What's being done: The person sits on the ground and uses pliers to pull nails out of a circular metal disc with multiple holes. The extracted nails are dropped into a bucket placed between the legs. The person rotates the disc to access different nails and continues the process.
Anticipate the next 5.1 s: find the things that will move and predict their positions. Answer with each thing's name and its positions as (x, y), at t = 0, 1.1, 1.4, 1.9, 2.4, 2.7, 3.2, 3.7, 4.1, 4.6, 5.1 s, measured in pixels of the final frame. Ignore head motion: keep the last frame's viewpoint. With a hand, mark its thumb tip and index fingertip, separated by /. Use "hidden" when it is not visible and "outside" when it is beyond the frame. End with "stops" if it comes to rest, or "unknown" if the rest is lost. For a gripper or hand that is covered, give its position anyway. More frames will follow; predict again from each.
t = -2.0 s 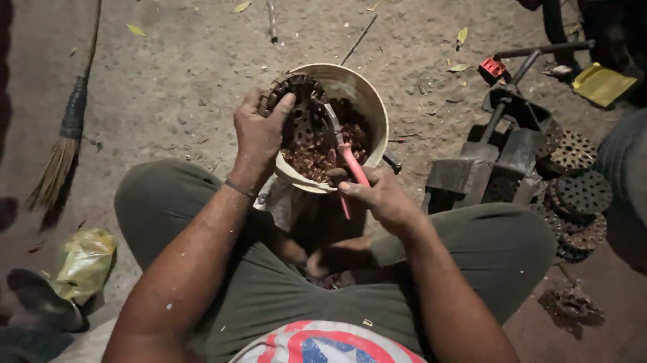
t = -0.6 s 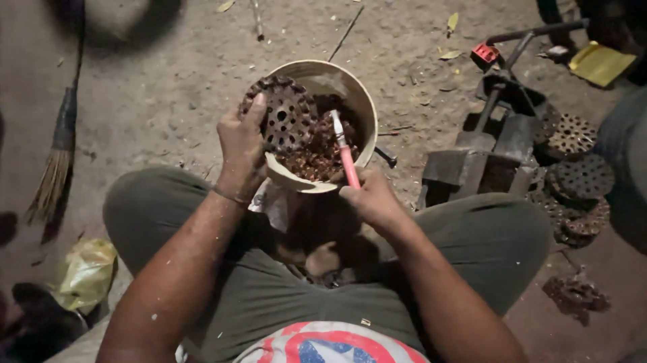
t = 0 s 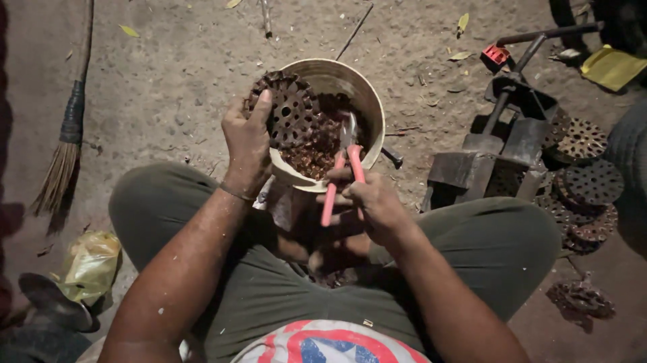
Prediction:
perforated metal disc: (283, 109) (282, 106) (297, 105) (284, 109) (286, 101) (294, 98) (284, 111) (279, 97) (274, 99) (284, 100) (284, 97)
red-handled pliers: (348, 152) (325, 150) (335, 151) (325, 139) (331, 137) (335, 134) (325, 138) (352, 148) (334, 154) (324, 141) (331, 141)
left hand: (266, 94)/(266, 88) (269, 94)/(265, 81) (279, 99)/(280, 85) (274, 98)/(276, 94) (284, 93)/(282, 84) (289, 97)/(285, 86) (269, 97)/(276, 95) (256, 85)/(262, 78) (258, 88)/(254, 78) (263, 88)/(264, 79) (264, 89)/(264, 71)
right hand: (354, 188)/(334, 176) (350, 187)/(326, 186) (341, 188)/(338, 199) (326, 180)/(340, 163) (352, 176)/(325, 164) (356, 172)/(331, 175) (322, 184)/(331, 171) (341, 189)/(332, 187) (342, 206)/(334, 170) (347, 188)/(315, 160) (352, 170)/(337, 182)

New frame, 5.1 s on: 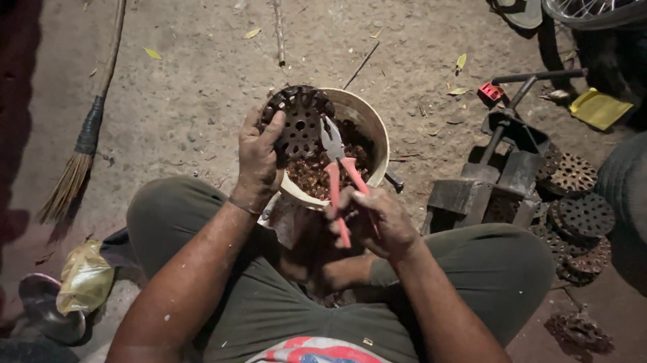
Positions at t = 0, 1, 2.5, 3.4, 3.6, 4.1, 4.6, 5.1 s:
perforated metal disc: (298, 122) (305, 128) (290, 131) (296, 131) (302, 128) (294, 133) (304, 127) (296, 138)
left hand: (280, 114)/(281, 98) (301, 126)/(293, 113) (283, 121)/(276, 116) (284, 123)/(285, 107) (297, 125)/(295, 111) (292, 128)/(288, 117) (300, 132)/(296, 115) (294, 130)/(293, 122)
right hand: (358, 193)/(343, 203) (366, 199)/(343, 182) (351, 225)/(332, 204) (376, 194)/(354, 196) (333, 206)/(338, 205) (327, 200)/(338, 181) (364, 187)/(339, 194) (329, 198)/(340, 184)

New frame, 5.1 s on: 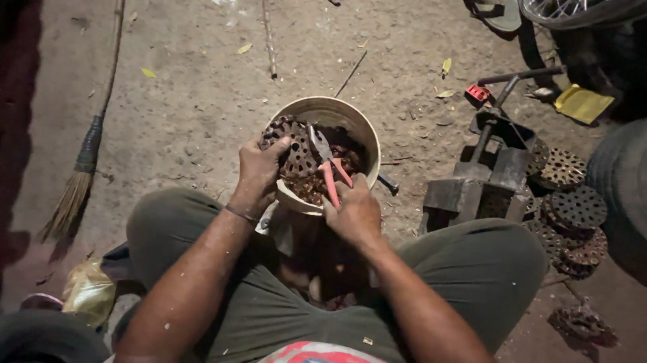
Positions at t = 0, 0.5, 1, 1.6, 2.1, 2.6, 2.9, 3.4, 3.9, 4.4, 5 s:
perforated metal disc: (291, 146) (308, 148) (307, 147) (303, 143) (290, 140) (293, 138) (303, 135) (293, 140) (301, 134) (293, 142) (293, 140)
red-handled pliers: (330, 164) (343, 167) (348, 167) (355, 166) (333, 177) (337, 167) (338, 166) (330, 168) (347, 161) (337, 165) (336, 178)
left hand: (288, 139)/(287, 130) (290, 134)/(299, 127) (285, 130)/(301, 121) (281, 133)/(287, 125) (275, 131)/(276, 124) (276, 130)/(278, 119) (297, 135)/(294, 121) (289, 136)/(283, 127) (299, 138)/(292, 126) (281, 132)/(286, 130) (280, 132)/(282, 125)
right hand: (326, 202)/(336, 188) (359, 208)/(343, 217) (376, 210)/(367, 231) (355, 209)/(338, 209) (345, 220)/(325, 207) (359, 197)/(345, 201) (322, 204)/(326, 206) (323, 201)/(331, 182) (355, 182)/(337, 194) (323, 204)/(316, 201) (337, 229)/(327, 228)

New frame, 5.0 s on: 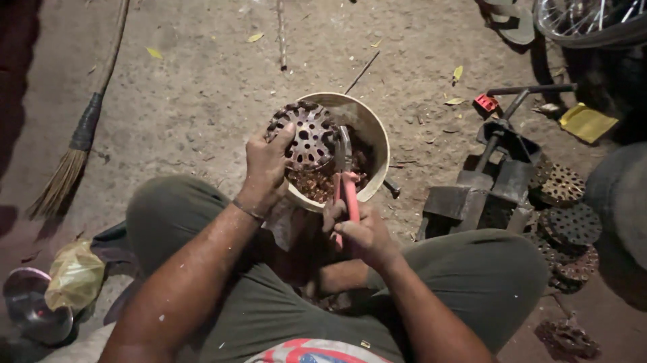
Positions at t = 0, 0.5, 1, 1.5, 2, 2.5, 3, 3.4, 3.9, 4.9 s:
red-handled pliers: (345, 177) (351, 181) (347, 169) (336, 186) (347, 168) (339, 169) (340, 165) (349, 166) (338, 153) (355, 159)
left hand: (291, 127)/(293, 119) (289, 128)/(289, 127) (288, 123)/(283, 116) (288, 123)/(281, 116) (293, 126)/(288, 120) (295, 127)/(289, 114) (294, 122)/(287, 111) (299, 123)/(301, 109) (302, 126)/(300, 120) (306, 135)/(301, 117)
right hand: (342, 229)/(331, 227) (351, 219)/(358, 215) (360, 215)/(332, 196) (344, 215)/(320, 211) (362, 223)/(328, 194) (358, 213)/(328, 199) (364, 191)/(330, 200) (355, 201)/(348, 211) (332, 196)/(347, 184) (375, 211)/(349, 197)

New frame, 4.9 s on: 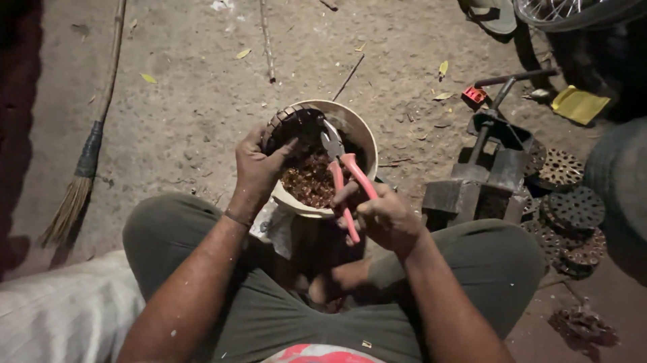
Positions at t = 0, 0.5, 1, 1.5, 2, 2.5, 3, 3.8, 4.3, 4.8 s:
perforated metal disc: (297, 134) (282, 146) (300, 150) (280, 138) (273, 138) (281, 141) (283, 140) (290, 143) stops
red-handled pliers: (341, 161) (324, 161) (340, 167) (344, 161) (332, 167) (325, 172) (340, 168) (337, 168) (326, 171) (326, 174)
left hand: (293, 142)/(287, 125) (275, 139)/(275, 137) (300, 148)/(291, 135) (266, 131)/(266, 121) (265, 131)/(260, 124) (270, 132)/(268, 125) (274, 134)/(271, 125) (276, 135)/(276, 128) stops
right hand: (364, 210)/(338, 199) (329, 210)/(331, 192) (348, 211)/(353, 204) (345, 208)/(334, 198) (350, 220)/(327, 198) (334, 220)/(315, 202) (348, 208)/(327, 200) (344, 208)/(324, 197) (337, 217)/(316, 202) (337, 221)/(317, 205)

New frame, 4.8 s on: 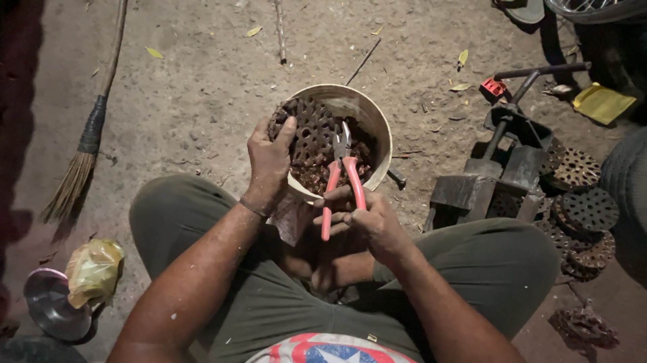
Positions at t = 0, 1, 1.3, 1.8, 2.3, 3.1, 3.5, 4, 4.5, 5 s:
red-handled pliers: (342, 163) (344, 162) (343, 163) (343, 163) (338, 158) (347, 156) (340, 158) (335, 153) (355, 150) (331, 150)
left hand: (291, 120)/(290, 116) (293, 120)/(292, 115) (293, 121)/(293, 116) (293, 120)/(292, 116) (287, 119)/(289, 113) (292, 116)/(294, 106) (306, 124)/(306, 112) (297, 123)/(293, 112) (304, 125)/(300, 109) (297, 127)/(293, 123)
right hand: (351, 213)/(330, 194) (352, 207)/(332, 192) (353, 206)/(331, 193) (353, 208)/(330, 191) (365, 216)/(326, 185) (357, 213)/(347, 205) (333, 205)/(337, 189) (337, 202)/(338, 179) (362, 206)/(354, 204) (335, 203)/(339, 183)

